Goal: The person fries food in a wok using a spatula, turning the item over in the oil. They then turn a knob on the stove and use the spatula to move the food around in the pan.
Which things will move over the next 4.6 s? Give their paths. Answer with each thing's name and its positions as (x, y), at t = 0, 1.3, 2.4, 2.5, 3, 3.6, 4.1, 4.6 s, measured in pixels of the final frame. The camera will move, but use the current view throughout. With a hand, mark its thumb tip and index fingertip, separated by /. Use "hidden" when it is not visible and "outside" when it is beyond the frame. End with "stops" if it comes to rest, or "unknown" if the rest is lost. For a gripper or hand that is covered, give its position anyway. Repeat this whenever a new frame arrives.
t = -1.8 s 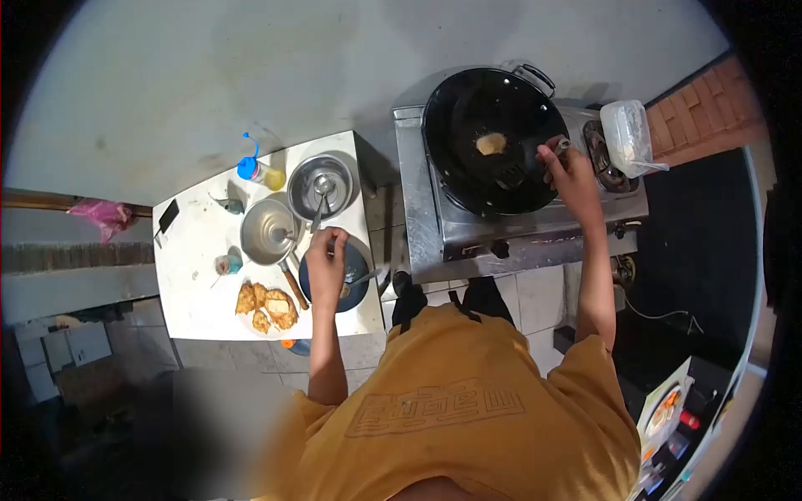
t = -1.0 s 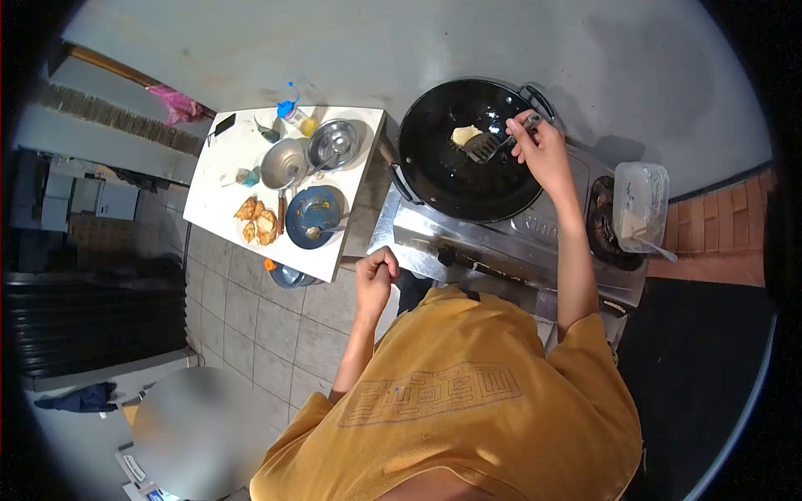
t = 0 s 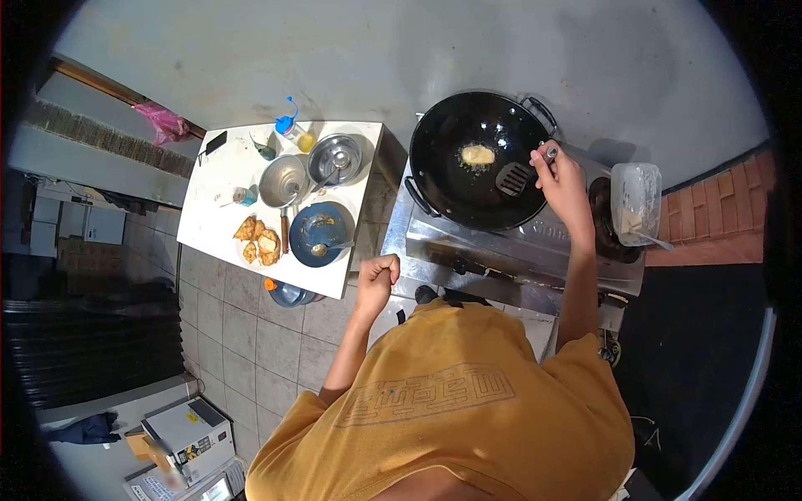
slotted metal spatula: (525, 172) (538, 157) (533, 157) (533, 161) (532, 162) (521, 158) (523, 165) (524, 175)
left hand: (388, 274)/(391, 281) (433, 280)/(437, 286) (426, 290)/(431, 295) stops
right hand: (536, 153)/(544, 164) (548, 140)/(551, 150) (542, 120)/(545, 134) (539, 119)/(542, 131) (539, 122)/(542, 137) (526, 135)/(532, 143) (524, 142)/(530, 151) (520, 148)/(527, 154)

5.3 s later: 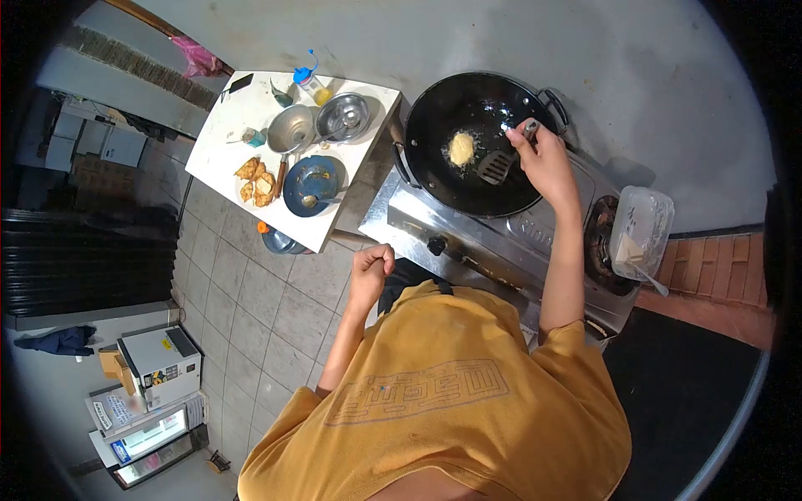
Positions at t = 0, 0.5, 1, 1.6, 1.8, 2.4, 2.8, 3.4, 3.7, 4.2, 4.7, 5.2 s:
slotted metal spatula: (509, 158) (508, 160) (508, 156) (500, 132) (499, 136) (506, 131) (497, 139) (515, 157) (496, 148) (492, 142) (511, 148) (510, 152)
right hand: (510, 130)/(521, 144) (514, 129)/(523, 141) (517, 129)/(526, 140) (515, 112)/(520, 122) (512, 116)/(518, 125) (519, 114)/(526, 123) (511, 119)/(516, 128) (526, 126)/(532, 138) (510, 122)/(516, 132) (506, 116)/(511, 127) (521, 123)/(526, 132) (528, 121)/(531, 131)

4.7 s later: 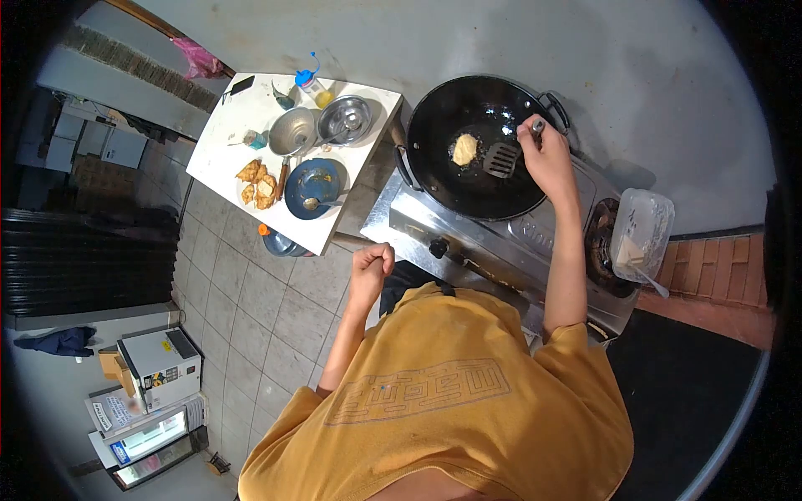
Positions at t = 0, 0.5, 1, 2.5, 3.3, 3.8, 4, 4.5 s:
slotted metal spatula: (514, 152) (513, 155) (513, 155) (512, 154) (512, 159) (512, 161) (511, 167) (491, 165)
right hand: (523, 126)/(528, 136) (531, 124)/(533, 135) (529, 124)/(532, 134) (527, 125)/(530, 141) (518, 128)/(527, 145) (520, 139)/(528, 151) (522, 153)/(528, 163) (539, 165)/(534, 168)

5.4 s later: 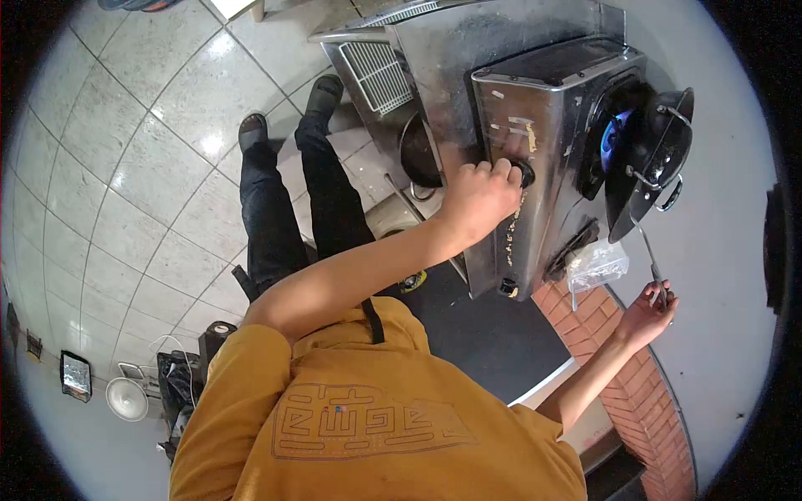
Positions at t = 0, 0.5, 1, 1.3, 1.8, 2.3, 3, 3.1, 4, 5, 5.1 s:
slotted metal spatula: (649, 253) (647, 254) (645, 251) (651, 272) (675, 287) (688, 265) (711, 238) (713, 238) (683, 268) (669, 246) (667, 241)
golden battered fritter: (633, 123) (633, 123) (633, 123) (633, 123) (633, 123) (633, 123) (682, 146) (688, 152) (706, 235) (677, 198) (674, 192)
left hand: (516, 193)/(503, 183) (501, 190)/(502, 183) (520, 205)/(497, 189) (543, 255)/(517, 234) (598, 319)/(570, 311) (681, 271)/(664, 266) (743, 211)/(720, 211) (751, 203)/(726, 204) (730, 202)/(708, 201) unknown
right hand: (678, 303)/(669, 289) (675, 303)/(666, 291) (674, 299)/(663, 286) (681, 319)/(670, 299) (691, 305)/(687, 295) (702, 267)/(693, 262) (724, 246)/(716, 239) (726, 246)/(717, 239) (699, 272)/(686, 266) (675, 269)/(662, 255) (671, 266)/(660, 252)

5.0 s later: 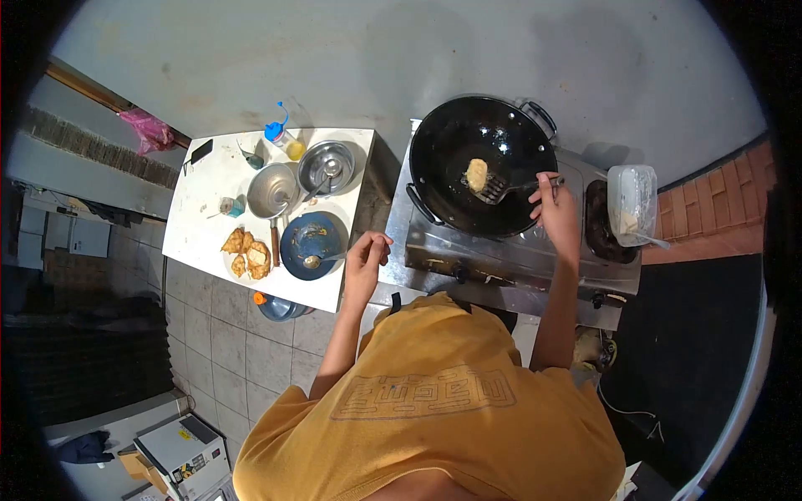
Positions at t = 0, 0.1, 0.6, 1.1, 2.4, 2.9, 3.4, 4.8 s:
right hand: (542, 176)/(538, 182) (543, 177)/(537, 183) (541, 171)/(537, 177) (531, 166)/(527, 172) (531, 194)/(525, 196) (526, 193)/(525, 211) (523, 189)/(524, 207) (522, 183)/(522, 204)

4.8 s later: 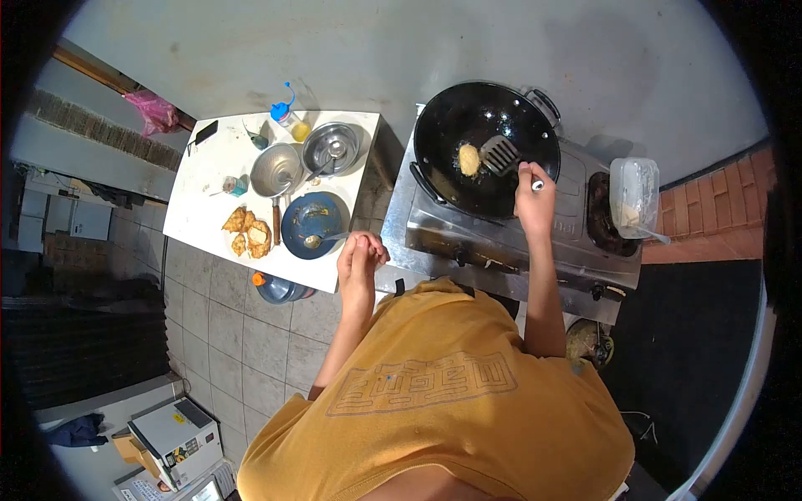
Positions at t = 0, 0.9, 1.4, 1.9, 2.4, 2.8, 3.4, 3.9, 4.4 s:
right hand: (525, 164)/(524, 185) (528, 140)/(536, 152) (535, 146)/(543, 158) (536, 145)/(542, 158) (535, 144)/(541, 157) (531, 146)/(536, 160) (537, 146)/(544, 160) (537, 153)/(540, 164) (527, 155)/(532, 171)

